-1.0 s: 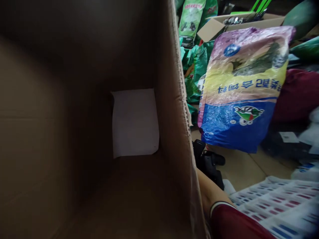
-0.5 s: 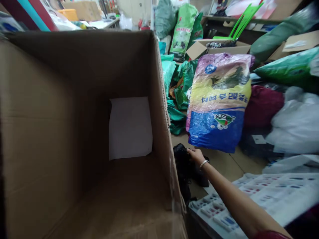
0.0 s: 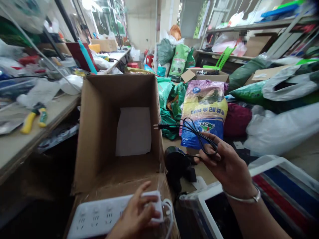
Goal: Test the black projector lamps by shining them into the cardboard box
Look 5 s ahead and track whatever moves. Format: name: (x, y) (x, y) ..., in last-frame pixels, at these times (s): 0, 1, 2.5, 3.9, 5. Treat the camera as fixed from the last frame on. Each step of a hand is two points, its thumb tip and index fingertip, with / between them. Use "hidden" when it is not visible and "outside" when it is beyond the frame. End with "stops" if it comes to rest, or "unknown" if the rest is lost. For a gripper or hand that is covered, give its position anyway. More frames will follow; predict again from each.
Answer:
black projector lamp: (175, 161) (165, 224) (72, 183) (102, 177) (121, 187)
right hand: (217, 144)/(203, 135) (185, 183)/(167, 178) (152, 202)/(155, 202) (147, 215)/(145, 213) (148, 197)/(150, 200)

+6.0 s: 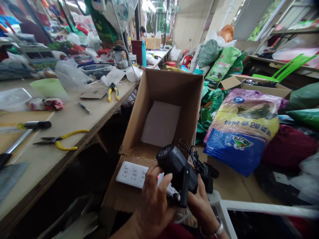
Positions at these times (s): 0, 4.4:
left hand: (175, 194)/(171, 176) (174, 210)/(168, 190)
right hand: (179, 188)/(185, 165) outside

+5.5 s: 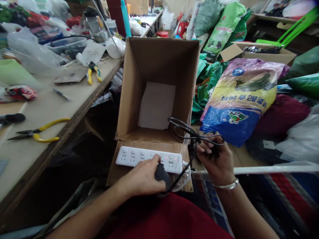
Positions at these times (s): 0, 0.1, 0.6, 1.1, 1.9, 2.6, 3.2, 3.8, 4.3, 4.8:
black projector lamp: (162, 177) (153, 182) (162, 191) (156, 178) (142, 133) (145, 130) (147, 132) (154, 136) (167, 148) (172, 157)
left hand: (164, 180)/(163, 168) (155, 185)/(154, 170) (150, 195)/(155, 175) (142, 190)/(148, 167) (136, 145)/(133, 133) (139, 142)/(133, 125) (141, 143)/(135, 125) (149, 153)/(149, 136) (157, 167)/(165, 150) (153, 167)/(161, 152)

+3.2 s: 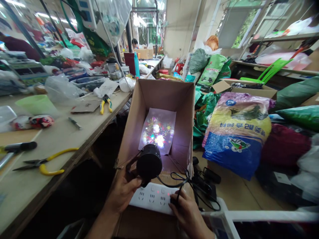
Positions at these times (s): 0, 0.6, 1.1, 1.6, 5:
black projector lamp: (149, 163) (156, 168) (169, 184) (175, 197) hidden
left hand: (143, 177)/(138, 155) (150, 189)/(151, 167) (158, 209)/(168, 188) (155, 209)/(165, 192) (161, 191)/(158, 183)
right hand: (172, 203)/(168, 198) (177, 194)/(177, 185) (182, 200)/(176, 182) (194, 212)/(181, 186) (217, 169)/(216, 172)

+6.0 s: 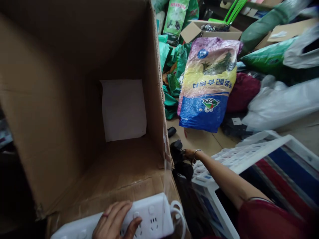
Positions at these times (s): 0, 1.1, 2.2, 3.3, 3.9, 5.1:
black projector lamp: (177, 153) (213, 217) hidden outside outside outside
left hand: (135, 216)/(130, 205) (196, 178)/(190, 179) outside/(215, 236) unknown
right hand: (181, 154)/(181, 155) (216, 192)/(219, 190) unknown

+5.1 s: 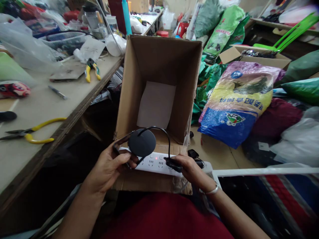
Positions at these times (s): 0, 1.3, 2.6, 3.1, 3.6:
black projector lamp: (141, 144) (155, 141) (169, 160) (164, 172) (167, 169)
left hand: (132, 154)/(131, 140) (148, 151)/(143, 136) (162, 174)/(157, 149) (160, 172)/(158, 146) (159, 140)/(160, 154)

